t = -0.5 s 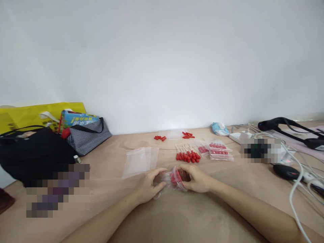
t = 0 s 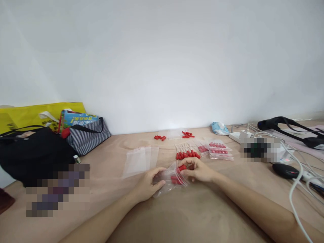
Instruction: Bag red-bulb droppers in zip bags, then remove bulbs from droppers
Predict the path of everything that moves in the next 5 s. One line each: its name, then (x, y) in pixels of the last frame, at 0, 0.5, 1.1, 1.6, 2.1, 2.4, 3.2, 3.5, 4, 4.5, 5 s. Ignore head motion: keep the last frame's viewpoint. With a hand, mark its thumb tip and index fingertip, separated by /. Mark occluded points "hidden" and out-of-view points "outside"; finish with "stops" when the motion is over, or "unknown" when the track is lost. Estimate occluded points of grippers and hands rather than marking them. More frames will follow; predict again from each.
clear zip bag: (169, 180) (170, 181) (165, 183) (164, 184) (159, 188) (160, 188) (168, 182) (168, 182) (168, 184) (169, 184) (140, 162)
bunch of red-bulb droppers: (177, 169) (192, 151) (174, 152) (170, 152) stops
bunch of red-bulb droppers: (172, 181) (170, 183) (170, 183) (170, 183) (170, 183) (170, 183) (169, 183) (169, 183) (176, 181) (188, 163) (179, 146)
left hand: (164, 183)/(167, 172) (163, 184)/(167, 168) (160, 195)/(168, 184) (158, 196)/(165, 184) (160, 161)/(161, 161) (165, 158)/(166, 156) (167, 185)/(169, 178) (167, 188)/(169, 176) (166, 190)/(169, 175) (164, 190)/(162, 185) (133, 157)/(136, 156)
right hand: (181, 175)/(179, 169) (200, 149)/(199, 147) (173, 156)/(171, 153) (171, 158)/(173, 157) (179, 181)/(177, 182) (177, 181)/(180, 188) (174, 196)/(171, 187) (176, 191)/(175, 185) (180, 187)/(178, 182) (191, 162)/(192, 158) (180, 149)/(177, 148)

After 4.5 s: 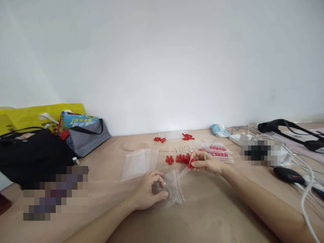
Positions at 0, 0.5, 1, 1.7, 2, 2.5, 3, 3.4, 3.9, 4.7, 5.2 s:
clear zip bag: (170, 188) (140, 165) (139, 162) (125, 166) (120, 168) stops
clear zip bag: (218, 147) (218, 147) (218, 147) (218, 147) (215, 148) (212, 136) (166, 176) (166, 180) (165, 181) (163, 182) (163, 183)
bunch of red-bulb droppers: (188, 167) (180, 149) (174, 156) (174, 157) (174, 157) (174, 157) hidden hidden hidden hidden hidden
left hand: (164, 194)/(162, 188) (133, 159)/(136, 158) (145, 162)/(146, 157) (145, 166)/(145, 157) (140, 166)/(141, 158) (153, 168)/(154, 161) (158, 176)/(161, 162) (168, 187)/(172, 174) (174, 172)/(182, 176) (173, 176)/(176, 180) (172, 175)/(174, 180)
right hand: (192, 165)/(192, 161) (180, 151)/(177, 150) (172, 160)/(171, 161) (194, 145)/(195, 145) (211, 151)/(213, 151) (215, 133)/(214, 132) (172, 161)/(175, 169) (181, 176)/(184, 168) (180, 179)/(181, 168) (182, 183)/(179, 185) (177, 179)/(179, 183)

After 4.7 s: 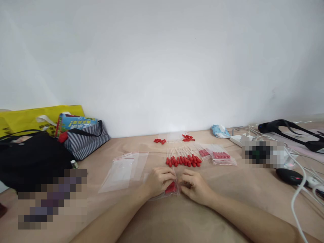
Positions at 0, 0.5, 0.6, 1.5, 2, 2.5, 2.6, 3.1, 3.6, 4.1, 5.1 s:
bunch of red-bulb droppers: hidden hidden hidden hidden hidden (169, 187) (169, 187) (170, 187) (178, 180) (179, 180) (177, 151)
left hand: (174, 179)/(177, 183) (173, 178)/(176, 183) (174, 178)/(176, 182) (162, 198)/(166, 179) (163, 194)/(166, 176) (163, 193)/(167, 177) (163, 193)/(167, 177) (163, 194)/(167, 177) (162, 194)/(167, 179) stops
right hand: (184, 187)/(180, 189) (178, 182)/(180, 186) (179, 181)/(181, 186) (179, 186)/(179, 190) (176, 193)/(170, 182) (175, 198)/(175, 186) (176, 198)/(175, 186) (175, 198)/(173, 186) (184, 186)/(185, 175) (180, 172)/(182, 174) (179, 153)/(176, 152)

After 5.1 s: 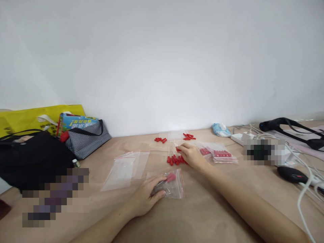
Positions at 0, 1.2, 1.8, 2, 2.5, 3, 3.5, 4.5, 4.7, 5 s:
clear zip bag: (167, 185) (168, 184) (168, 185) (168, 185) (169, 187) (167, 186) (134, 167) (125, 171) stops
bunch of red-bulb droppers: (168, 180) (168, 180) (168, 180) (172, 185) (177, 187) (192, 152) (169, 158) (167, 156) stops
left hand: (164, 192)/(168, 179) (164, 192)/(168, 177) (166, 193)/(170, 179) (166, 195)/(169, 178) (167, 197)/(170, 177) (161, 183)/(162, 174) (133, 166)/(130, 166) (170, 165)/(167, 152) stops
right hand: (180, 151)/(177, 151) (183, 179)/(184, 182) (175, 188)/(176, 182) (175, 193)/(177, 182) (183, 194)/(183, 186) (199, 151)/(198, 149) (169, 156)/(164, 153) (208, 146)/(207, 145) (215, 157)/(210, 149) (220, 160)/(218, 155)

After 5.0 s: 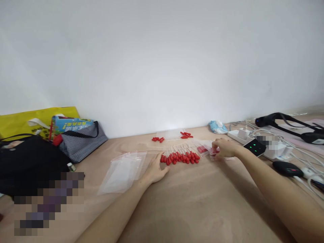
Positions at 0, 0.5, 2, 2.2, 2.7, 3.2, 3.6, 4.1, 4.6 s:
clear zip bag: (218, 150) (209, 137) (166, 189) (167, 190) (166, 190) (166, 190) (165, 190) (165, 190) (167, 189)
left hand: (168, 167)/(165, 152) (163, 161)/(160, 148) (177, 192)/(180, 174) (175, 187)/(182, 177) (174, 183)/(179, 188) (175, 181)/(180, 186) (176, 180)/(179, 187) (176, 185)/(173, 190) (169, 201)/(170, 175)
right hand: (217, 157)/(215, 153) (213, 124)/(217, 126) (186, 186)/(183, 187) (185, 187)/(182, 188) (184, 188)/(181, 192) (184, 189)/(186, 191) (181, 186)/(182, 188) (182, 184)/(184, 190) (188, 185)/(182, 189)

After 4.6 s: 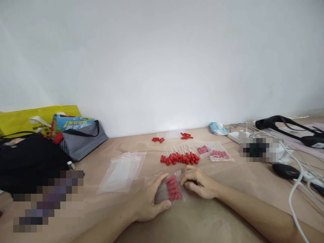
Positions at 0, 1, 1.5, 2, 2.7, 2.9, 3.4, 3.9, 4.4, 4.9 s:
clear zip bag: (167, 188) (167, 188) (166, 187) (166, 189) (164, 195) (164, 195) (164, 195) (164, 193) (163, 193) (168, 191)
bunch of red-bulb droppers: hidden (171, 184) (170, 184) (175, 182) (183, 158) (170, 171) (157, 157) stops
left hand: (169, 201)/(169, 175) (166, 196)/(169, 175) (165, 196)/(168, 177) (167, 196)/(170, 180) (172, 167)/(174, 171) (174, 165)/(176, 170) (162, 153)/(162, 153) (160, 154)/(159, 158) (159, 156)/(156, 162) (168, 199)/(171, 180)
right hand: (187, 186)/(182, 189) (172, 190)/(174, 180) (173, 193)/(175, 182) (176, 187)/(175, 182) (185, 161)/(186, 159) (174, 185)/(168, 180) (182, 182)/(181, 185) (180, 188)/(178, 191) (178, 188)/(177, 187) (176, 202)/(179, 193)

